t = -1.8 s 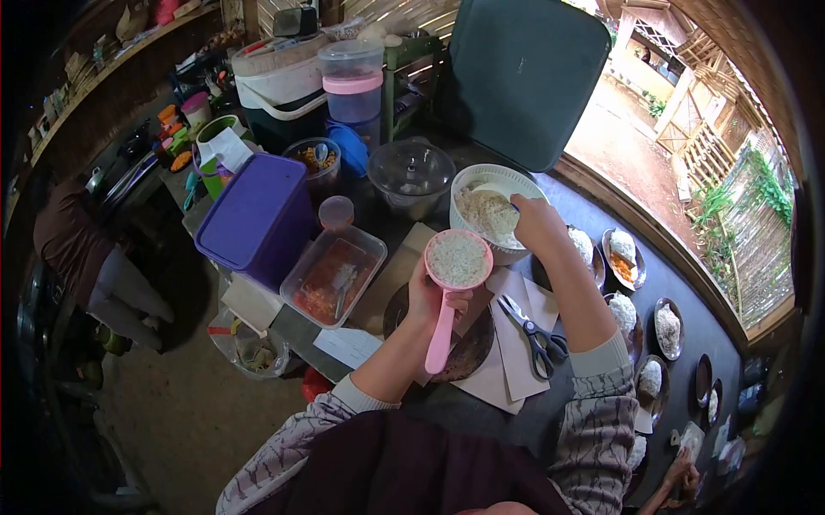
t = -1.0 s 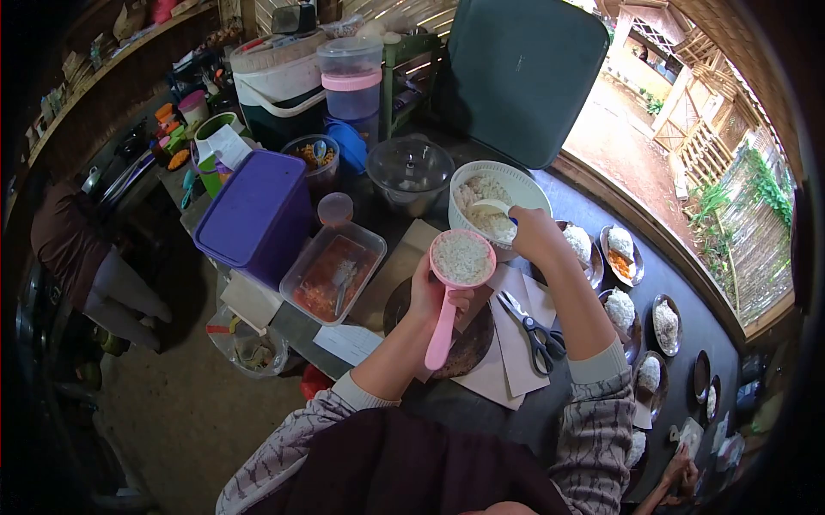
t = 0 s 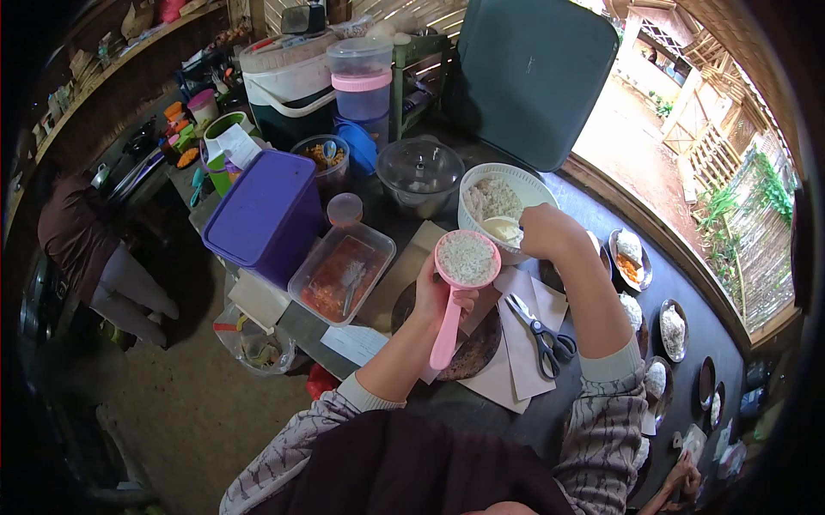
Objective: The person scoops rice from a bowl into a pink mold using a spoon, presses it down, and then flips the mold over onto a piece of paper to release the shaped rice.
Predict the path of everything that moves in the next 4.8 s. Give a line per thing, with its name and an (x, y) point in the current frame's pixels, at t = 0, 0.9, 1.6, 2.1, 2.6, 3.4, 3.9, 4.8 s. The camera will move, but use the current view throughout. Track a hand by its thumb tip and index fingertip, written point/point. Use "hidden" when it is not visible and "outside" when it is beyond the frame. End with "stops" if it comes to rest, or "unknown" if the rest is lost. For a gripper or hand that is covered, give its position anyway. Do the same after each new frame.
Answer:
pink rice mold with handle: (465, 268) (463, 267) (462, 268) (466, 268) (452, 261) (454, 263) (458, 266) (491, 304)
white rice spoon with blue handle: (514, 233) (530, 235) (532, 232) (526, 247) (505, 251) (516, 259) (522, 274) (543, 330)
left hand: (436, 243)/(475, 250) (432, 242)/(473, 249) (432, 243)/(470, 253) (434, 241)/(475, 252) (417, 235)/(460, 244) (420, 236)/(463, 244) (424, 238)/(468, 247) (479, 263)/(516, 281)
right hand: (534, 238)/(529, 232) (559, 234)/(546, 234) (562, 239)/(553, 241) (561, 264)/(544, 252) (543, 282)/(530, 252) (558, 303)/(543, 274) (565, 314)/(553, 284) (576, 353)/(564, 333)

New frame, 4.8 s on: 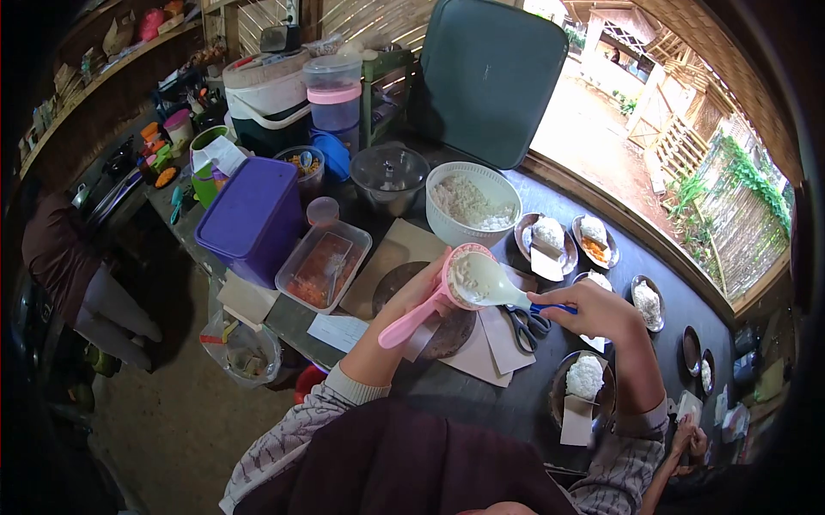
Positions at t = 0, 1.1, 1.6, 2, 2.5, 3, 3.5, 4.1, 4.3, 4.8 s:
pink rice mold with handle: (462, 281) (473, 289) (467, 285) (467, 275) (480, 285) (485, 288) (489, 295) (486, 288) (489, 296) (494, 300)
white rice spoon with blue handle: (512, 295) (514, 318) (498, 319) (518, 298) (526, 308) (521, 315) (519, 316) (531, 315) (514, 323) (513, 327)
left hand: (447, 244)/(483, 258) (460, 251)/(494, 267) (456, 248)/(492, 262) (439, 241)/(475, 248) (451, 257)/(486, 259) (464, 263)/(495, 263) (476, 270)/(499, 270) (459, 261)/(492, 263) (473, 266)/(499, 272) (485, 273)/(497, 270)
right hand: (545, 312)/(531, 297) (544, 341)/(534, 323) (518, 344)/(516, 321) (533, 338)/(535, 308) (541, 346)/(542, 321) (533, 348)/(533, 326) (528, 347)/(526, 328) (548, 348)/(541, 328) (533, 358)/(526, 338) (525, 358)/(518, 340)

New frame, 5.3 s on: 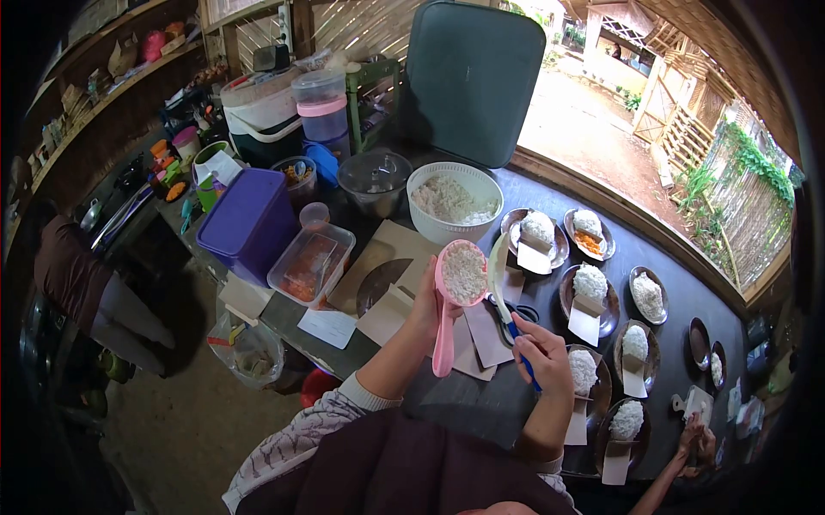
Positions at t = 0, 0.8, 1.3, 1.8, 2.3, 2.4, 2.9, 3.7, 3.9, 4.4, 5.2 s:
white rice spoon with blue handle: (503, 306) (497, 309) (501, 313) (522, 308) (518, 309) (518, 309) (499, 302) (508, 294) (501, 292) (492, 291) (500, 283)
left hand: (430, 253)/(466, 252) (444, 259)/(480, 263) (448, 258)/(480, 262) (436, 256)/(472, 256) (428, 253)/(466, 252) (426, 253)/(464, 251) (436, 257)/(469, 260) (427, 254)/(464, 256) (427, 253)/(466, 256) (423, 252)/(462, 255) (440, 261)/(478, 265)
right hand: (517, 338)/(513, 314) (511, 345)/(508, 323) (509, 345)/(506, 326) (539, 336)/(529, 319) (536, 339)/(521, 320) (540, 332)/(524, 315) (516, 332)/(507, 311) (522, 319)/(509, 302) (511, 319)/(503, 298) (501, 324)/(501, 300) (499, 317)/(507, 296)

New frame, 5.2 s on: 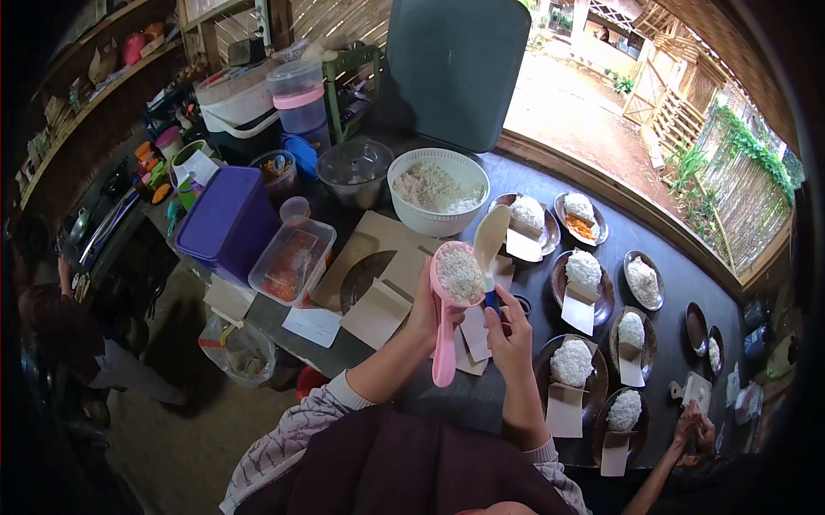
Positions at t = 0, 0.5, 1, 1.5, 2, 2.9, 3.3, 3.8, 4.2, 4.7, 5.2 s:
pink rice mold with handle: (456, 282) (437, 271) (420, 263) (440, 272) (441, 272) (443, 275) (442, 274) (440, 272) stops
white rice spoon with blue handle: (489, 274) (481, 281) (490, 286) (487, 284) (492, 284) (497, 280) (499, 279) (500, 280) (502, 281) (505, 276) (510, 273)
left hand: (423, 253)/(465, 256) (401, 248)/(444, 244) (385, 242)/(428, 238) (405, 246)/(449, 245) (406, 245)/(446, 243) (408, 244)/(451, 243) (409, 243)/(452, 243) (408, 243)/(450, 240) (410, 241)/(453, 240) (410, 243)/(456, 243) (405, 242)/(449, 236)
right hand: (488, 311)/(496, 287) (484, 313)/(491, 290) (498, 316)/(504, 294) (495, 317)/(495, 298) (499, 314)/(504, 292) (502, 310)/(509, 286) (506, 308)/(515, 285) (505, 311)/(516, 285) (509, 308)/(520, 287) (510, 308)/(524, 288) (514, 305)/(526, 288)

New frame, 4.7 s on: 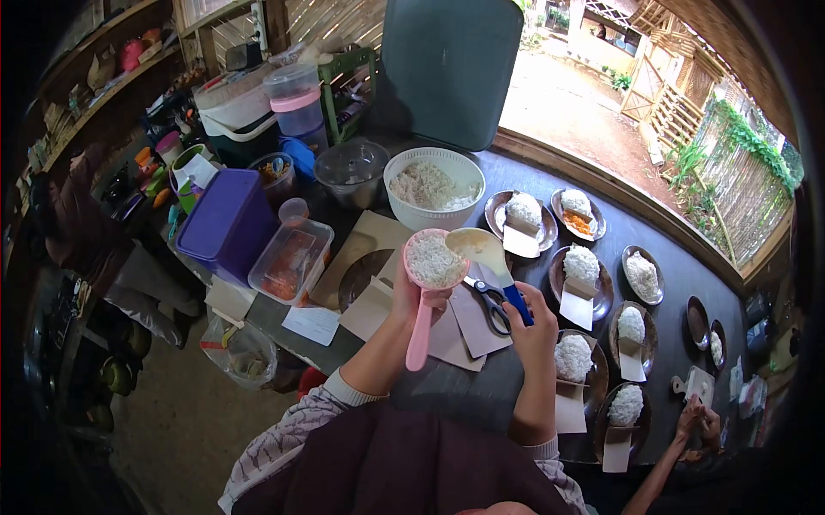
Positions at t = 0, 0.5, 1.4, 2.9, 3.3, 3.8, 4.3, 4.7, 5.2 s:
pink rice mold with handle: (434, 268) (430, 267) (434, 269) (436, 269) (424, 269) (422, 258) (417, 257) stops
white rice spoon with blue handle: (500, 272) (505, 268) (492, 271) (478, 281) (455, 281) (466, 255) (451, 248) (455, 174) (429, 165)
left hand: (405, 240)/(450, 240) (400, 239)/(443, 233) (409, 243)/(451, 241) (408, 237)/(444, 239) (401, 236)/(439, 241) (385, 233)/(425, 226) (381, 234)/(422, 228) (380, 244)/(422, 237) (379, 239)/(427, 231)
right hand: (506, 303)/(519, 283) (509, 300)/(521, 283) (502, 303)/(513, 286) (503, 309)/(503, 284) (479, 301)/(475, 282) (494, 283)/(487, 261) (482, 277)/(476, 257) (482, 192)/(482, 175) (449, 172)/(441, 163)

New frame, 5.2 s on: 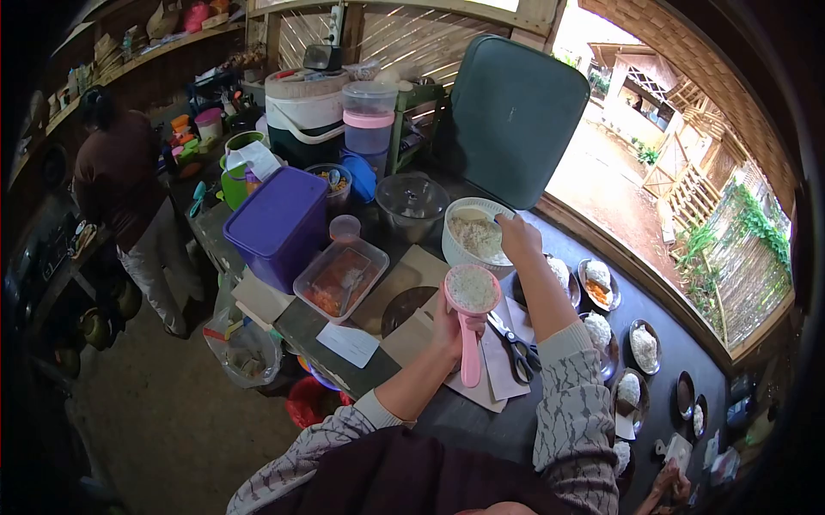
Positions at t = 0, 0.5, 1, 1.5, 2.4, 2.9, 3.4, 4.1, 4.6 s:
pink rice mold with handle: (472, 297) (474, 298) (478, 300) (480, 301) (479, 302) (479, 302) (480, 303) (479, 303) (484, 309)
white rice spoon with blue handle: (490, 218) (489, 222) (492, 229) (491, 237) (496, 249) (496, 251) (500, 247) (530, 271) (549, 307)
left hand: (438, 277)/(483, 279) (443, 279)/(484, 280) (449, 281)/(484, 280) (451, 281)/(486, 282) (450, 282)/(487, 284) (449, 281)/(490, 285) (450, 282)/(488, 287) (452, 282)/(489, 285) (460, 282)/(501, 290)
right hand: (507, 229)/(501, 218) (511, 235)/(500, 225) (518, 243)/(504, 231) (518, 248)/(503, 237) (523, 254)/(508, 244) (525, 254)/(513, 251) (523, 254)/(518, 252) (557, 294)/(553, 285) (570, 339)/(573, 323)

